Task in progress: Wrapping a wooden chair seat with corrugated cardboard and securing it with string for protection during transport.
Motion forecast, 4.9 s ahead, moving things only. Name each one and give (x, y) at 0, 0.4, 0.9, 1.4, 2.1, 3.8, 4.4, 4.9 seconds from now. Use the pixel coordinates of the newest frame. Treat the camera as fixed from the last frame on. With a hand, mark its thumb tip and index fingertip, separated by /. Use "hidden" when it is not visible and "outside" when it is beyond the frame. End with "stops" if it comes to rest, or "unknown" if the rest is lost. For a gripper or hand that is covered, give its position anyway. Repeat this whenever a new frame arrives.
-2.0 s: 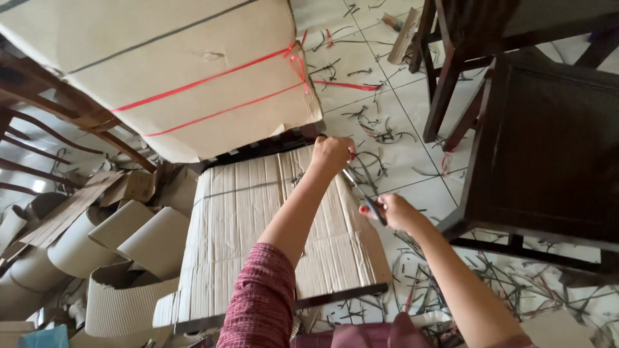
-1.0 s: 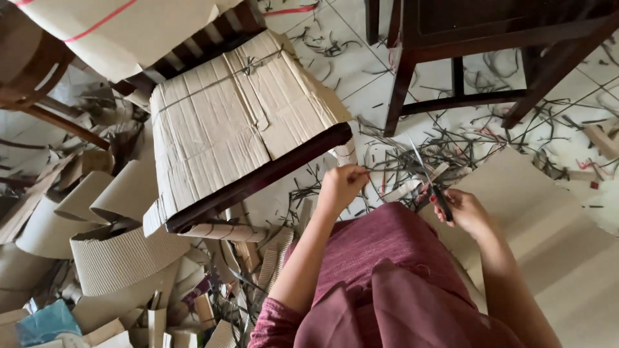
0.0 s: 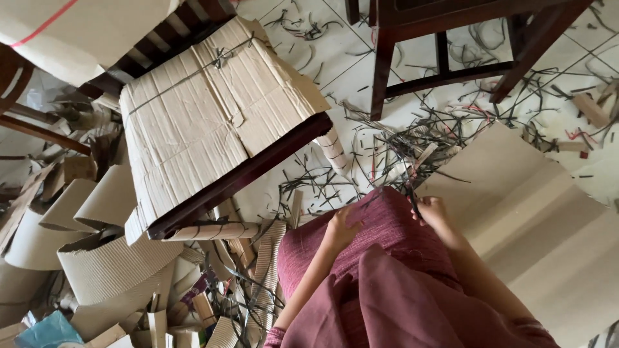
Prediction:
black-handled scissors: (414, 201) (428, 182) (463, 193) (451, 212) (529, 228) (453, 207) stops
large creased brown cardboard sheet: (527, 227) (527, 227) (527, 227) (527, 227) (613, 245) (609, 223) outside (609, 255)
left hand: (368, 226)/(363, 207) (387, 252)/(394, 234) (402, 229)/(400, 228) (363, 252)/(379, 248) (385, 247)/(395, 233) (393, 240)/(398, 234) (388, 242)/(399, 234) (390, 234)/(400, 232)
right hand: (413, 200)/(412, 209) (425, 183)/(420, 200) (452, 200)/(459, 205) (448, 221)/(467, 219) (501, 236)/(535, 247) (557, 205)/(547, 203) (582, 248)/(586, 254) (529, 272)/(523, 281)

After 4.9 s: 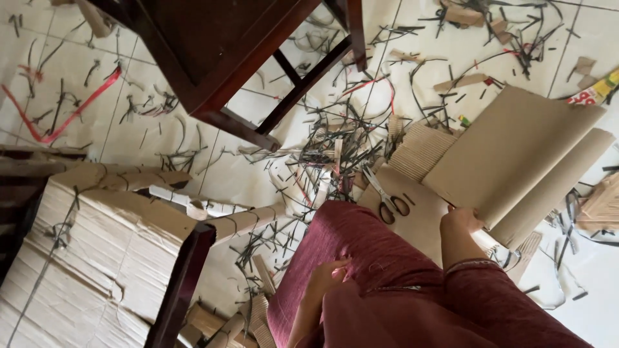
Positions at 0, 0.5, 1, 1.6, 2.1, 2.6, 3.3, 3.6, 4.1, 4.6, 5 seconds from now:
large creased brown cardboard sheet: (522, 164) (473, 136) stops
short gray plastic string: hidden hidden hidden (325, 191) (265, 295) outside (251, 330) (282, 301) (299, 283) (292, 288) hidden
long gray plastic string: hidden hidden hidden hidden hidden hidden hidden hidden outside outside (225, 345)
left hand: (343, 271)/(350, 260) (345, 276)/(351, 264) (350, 277)/(355, 263) (335, 290)/(335, 267) (254, 317)/(259, 308) outside (277, 337)/(267, 324) outside outside outside outside
right hand: (475, 214)/(477, 222) (374, 174)/(374, 176) (344, 159)/(344, 152) (335, 190)/(328, 181) (291, 293)/(286, 294) (307, 298)/(308, 293) (253, 325)/(250, 332) (281, 296)/(278, 287) (315, 283)/(311, 281) (306, 291)/(300, 287) (295, 296)/(292, 291)

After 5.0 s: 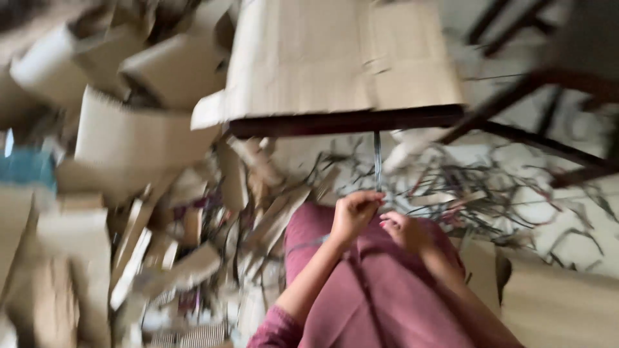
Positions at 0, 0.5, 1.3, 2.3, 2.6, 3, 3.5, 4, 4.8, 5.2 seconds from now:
long gray plastic string: (377, 184) (474, 200) (525, 187) (496, 174) (493, 164) (514, 186) (492, 183) (486, 194) (511, 193) (513, 197)
left hand: (378, 204)/(383, 199) (454, 220)/(461, 219) (554, 176)/(543, 171) (473, 200)/(473, 202) (492, 140)/(507, 142) (484, 208)/(494, 195) (487, 197)/(479, 187) (492, 190)/(483, 184) (513, 199)/(510, 193) (512, 204)/(511, 196)
right hand: (384, 222)/(380, 217) (461, 203)/(462, 221) (476, 222)/(483, 205) (593, 127)/(568, 126) (505, 166)/(504, 167) (546, 156)/(519, 150) (501, 187)/(501, 181) (495, 197)/(498, 191) (513, 200)/(509, 198) (514, 205)/(514, 206)

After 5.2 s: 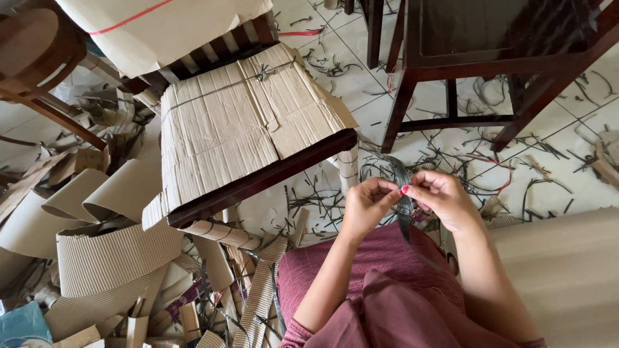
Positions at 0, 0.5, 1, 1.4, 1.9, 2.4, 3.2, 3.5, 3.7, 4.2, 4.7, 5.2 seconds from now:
long gray plastic string: (402, 187) (399, 189) (400, 189) (397, 181) (399, 179) (397, 173) (331, 187) (378, 159) (387, 184) (414, 209) (381, 196) (409, 182)
left hand: (400, 193)/(398, 187) (397, 189)/(392, 186) (396, 188)/(390, 182) (400, 193)/(386, 167) (403, 194)/(387, 170) (362, 176)/(360, 169) (309, 161)/(302, 162) (371, 186)/(371, 149) (389, 211)/(391, 156) (388, 212)/(389, 225) (335, 181)/(337, 187) (340, 214)/(338, 210)
right hand: (408, 192)/(409, 193) (406, 201)/(405, 195) (407, 199)/(409, 197) (406, 196)/(407, 193) (410, 191)/(410, 190) (464, 150)/(460, 156) (400, 215)/(400, 215) (398, 172)/(407, 185) (388, 192)/(407, 204) (450, 105)/(445, 131) (417, 180)/(422, 182) (477, 147)/(477, 130)

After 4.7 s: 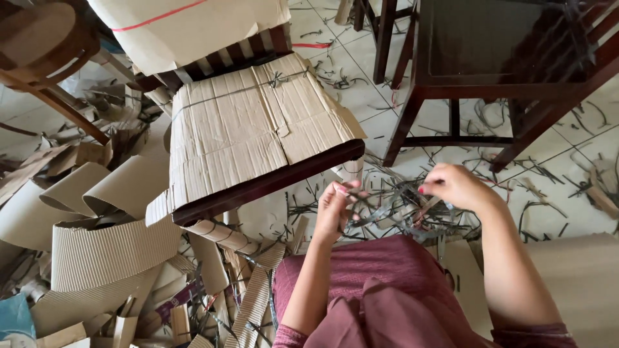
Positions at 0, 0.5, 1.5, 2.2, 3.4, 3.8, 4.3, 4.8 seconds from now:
long gray plastic string: (387, 205) (414, 193) (404, 216) (368, 197) (372, 180) (394, 187) (365, 177) (387, 177)
left hand: (343, 187)/(344, 193) (342, 222)/(340, 217) (401, 209)/(398, 220) (381, 192)/(381, 213) (337, 180)/(343, 187) (379, 208)/(374, 212) (335, 180)/(339, 188) (370, 203)/(368, 200)
right hand: (423, 192)/(427, 194) (485, 162)/(485, 145) (444, 134)/(452, 133) (400, 199)/(398, 199) (420, 148)/(420, 160) (436, 134)/(440, 156) (392, 185)/(399, 181) (413, 158)/(414, 162)

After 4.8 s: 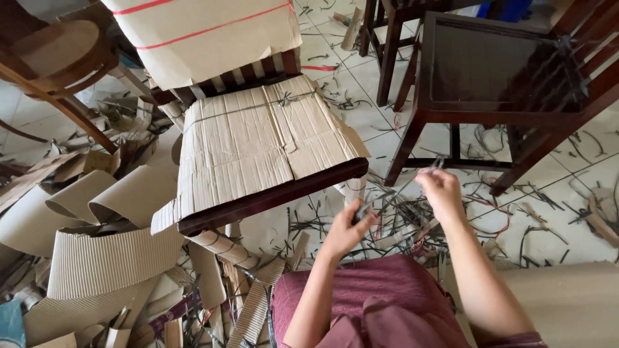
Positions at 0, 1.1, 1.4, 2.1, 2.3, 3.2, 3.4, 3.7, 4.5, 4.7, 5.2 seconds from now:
long gray plastic string: (392, 195) (405, 205) (408, 214) (373, 201) (386, 199) (367, 215) (379, 205) (403, 202) (366, 221) (358, 203) (394, 200)
left hand: (375, 219)/(373, 217) (391, 203)/(394, 200) (394, 202)/(402, 213) (321, 172)/(327, 176) (355, 201)/(338, 187) (318, 186)/(322, 202) (342, 199)/(339, 210) (358, 246)/(345, 249) (335, 176)/(347, 184) (324, 173)/(336, 181) (389, 204)/(389, 180)
right hand: (417, 178)/(418, 181) (418, 174)/(423, 183) (414, 185)/(420, 193) (416, 205)/(410, 194) (419, 200)/(415, 187) (432, 180)/(425, 197) (446, 162)/(434, 191) (492, 131)/(471, 151) (392, 224)/(394, 224) (383, 230)/(383, 187) (392, 206)/(390, 178)

